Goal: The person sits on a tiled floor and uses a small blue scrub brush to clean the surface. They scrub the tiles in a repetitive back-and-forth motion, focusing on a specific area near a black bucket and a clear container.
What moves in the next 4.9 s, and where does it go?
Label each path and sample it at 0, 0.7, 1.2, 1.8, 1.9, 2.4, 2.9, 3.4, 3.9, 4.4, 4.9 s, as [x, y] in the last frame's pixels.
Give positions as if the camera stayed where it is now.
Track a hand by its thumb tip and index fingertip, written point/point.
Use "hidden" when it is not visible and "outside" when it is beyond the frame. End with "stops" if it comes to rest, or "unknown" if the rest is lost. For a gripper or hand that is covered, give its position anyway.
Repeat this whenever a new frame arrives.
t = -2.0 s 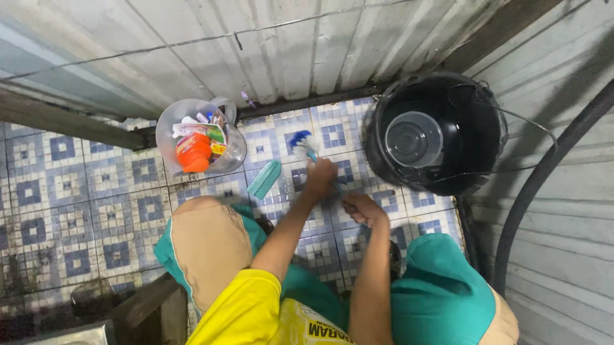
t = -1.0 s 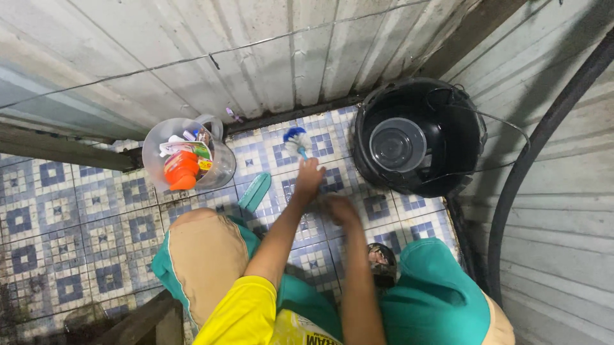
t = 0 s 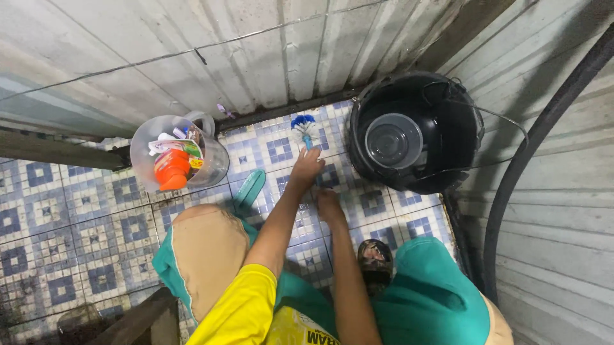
blue toilet brush with blue and white bristles: [309, 146] [323, 152] [288, 156] [286, 150] [299, 146] [267, 150] [259, 155] [263, 155] [273, 160] [279, 159] [289, 161]
left hand: [322, 164]/[322, 162] [341, 170]/[339, 170] [310, 172]/[306, 168] [311, 163]/[306, 166] [318, 160]/[317, 162] [290, 165]/[287, 163] [284, 169]/[281, 168] [283, 174]/[281, 176] [305, 177]/[295, 179] [311, 177]/[301, 180] [321, 173]/[311, 179]
right hand: [327, 190]/[324, 197] [341, 189]/[339, 202] [303, 191]/[302, 207] [304, 187]/[301, 200] [316, 186]/[311, 202] [286, 186]/[284, 200] [282, 189]/[277, 201] [290, 194]/[288, 204] [302, 197]/[298, 203] [316, 192]/[312, 194] [329, 192]/[326, 197]

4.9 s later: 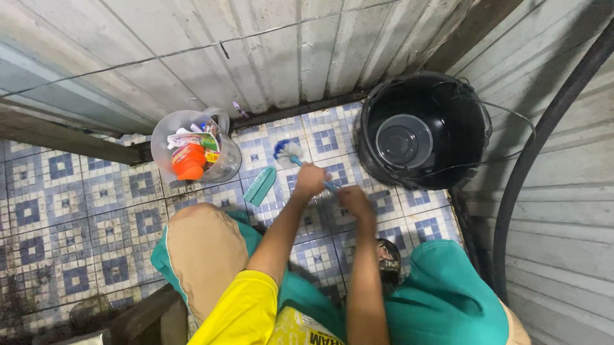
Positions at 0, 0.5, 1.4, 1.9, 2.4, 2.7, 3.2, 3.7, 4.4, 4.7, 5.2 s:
blue toilet brush with blue and white bristles: [300, 163] [306, 165] [323, 170] [329, 176] [327, 173] [314, 165] [314, 166] [321, 172] [300, 163] [320, 174] [316, 176]
left hand: [332, 175]/[322, 181] [338, 181]/[329, 184] [351, 188]/[345, 190] [353, 195]/[349, 192] [349, 197]/[346, 195] [332, 189]/[329, 189] [335, 193]/[334, 190] [341, 197]/[339, 193] [320, 189]/[316, 183] [349, 196]/[345, 189] [347, 193]/[343, 187]
right hand: [339, 194]/[336, 200] [348, 196]/[346, 198] [360, 199]/[363, 210] [365, 207]/[372, 222] [363, 205]/[368, 210] [341, 204]/[339, 211] [348, 200]/[342, 204] [352, 208]/[351, 209] [328, 207]/[325, 210] [359, 201]/[359, 206] [366, 194]/[366, 192]

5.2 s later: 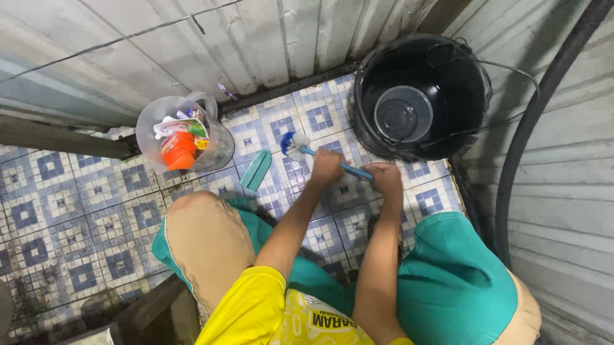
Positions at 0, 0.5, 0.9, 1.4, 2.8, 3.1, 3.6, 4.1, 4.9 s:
blue toilet brush with blue and white bristles: [312, 152] [301, 147] [281, 146] [290, 148] [312, 147] [321, 149] [308, 145] [323, 156] [343, 173]
left hand: [344, 167]/[340, 161] [334, 165]/[327, 163] [304, 163]/[304, 158] [312, 163]/[315, 154] [334, 168]/[338, 163] [343, 170]/[345, 167] [331, 161]/[331, 159] [348, 172]/[347, 171] [376, 188]/[368, 187]
right hand: [363, 166]/[364, 164] [347, 166]/[347, 168] [318, 178]/[318, 181] [331, 178]/[330, 180] [352, 170]/[356, 180] [362, 171]/[364, 183] [356, 173]/[352, 185] [374, 192]/[369, 191] [432, 195]/[418, 207]

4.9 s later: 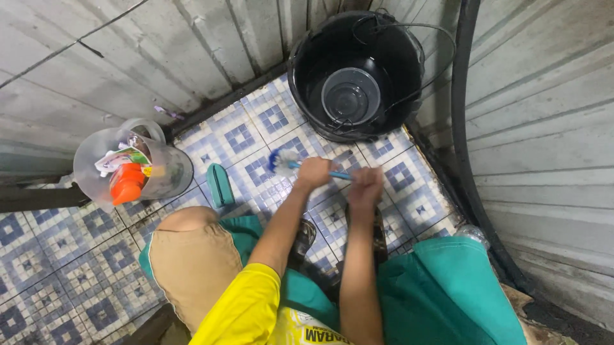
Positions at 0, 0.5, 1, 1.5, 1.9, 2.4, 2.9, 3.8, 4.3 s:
blue toilet brush with blue and white bristles: [297, 166] [298, 165] [290, 162] [281, 163] [286, 163] [282, 159] [281, 153] [274, 143] [261, 143]
left hand: [334, 172]/[327, 174] [332, 175]/[326, 176] [327, 170]/[319, 169] [318, 163]/[310, 169] [324, 161]/[319, 162] [319, 157]/[317, 156] [317, 153]/[316, 147] [302, 141]/[301, 140] [287, 140]/[288, 143]
right hand: [384, 167]/[373, 182] [380, 170]/[373, 185] [373, 166]/[365, 183] [359, 166]/[355, 180] [371, 157]/[363, 174] [362, 161]/[353, 179] [364, 161]/[353, 178] [349, 156]/[342, 174] [327, 158]/[323, 165]

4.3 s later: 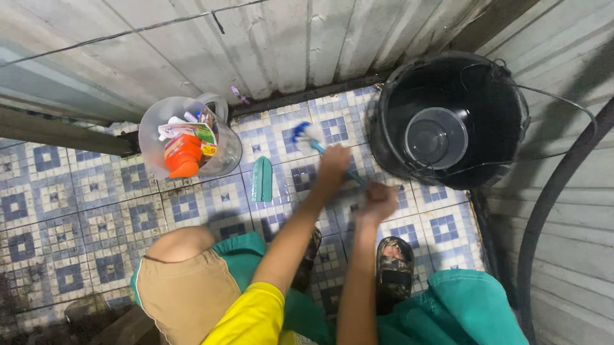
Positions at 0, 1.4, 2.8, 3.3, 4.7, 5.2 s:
blue toilet brush with blue and white bristles: [321, 149] [312, 151] [370, 178] [390, 190] [387, 212] [367, 188]
left hand: [347, 154]/[347, 157] [341, 162]/[335, 155] [399, 198]/[388, 201] [416, 212]/[413, 209] [431, 229]/[418, 225] [402, 210]/[395, 199]
right hand: [387, 187]/[381, 193] [380, 185]/[366, 198] [445, 221]/[435, 223] [481, 244]/[459, 251] [481, 264]/[488, 263] [471, 247]/[463, 252]

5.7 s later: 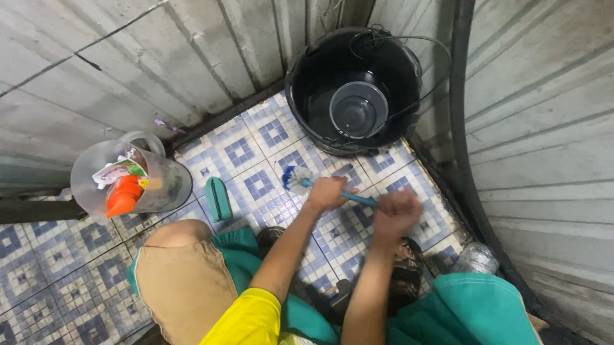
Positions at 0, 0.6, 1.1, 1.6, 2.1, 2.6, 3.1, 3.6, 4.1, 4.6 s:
blue toilet brush with blue and white bristles: [311, 184] [283, 177] [270, 175] [267, 171] [263, 171] [258, 172] [241, 173] [243, 170] [268, 172] [280, 176]
left hand: [356, 194]/[342, 189] [323, 185]/[313, 184] [311, 175]/[302, 177] [305, 175]/[301, 176] [298, 176]/[295, 179] [295, 172]/[291, 176] [282, 171]/[280, 175] [280, 168]/[279, 171] [308, 171]/[303, 174] [318, 179]/[312, 181]
right hand: [416, 197]/[406, 203] [375, 186]/[368, 196] [360, 182]/[355, 192] [356, 178]/[350, 193] [352, 178]/[347, 193] [344, 176]/[341, 190] [326, 175]/[324, 189] [318, 174]/[317, 188] [353, 179]/[347, 196] [367, 190]/[362, 201]

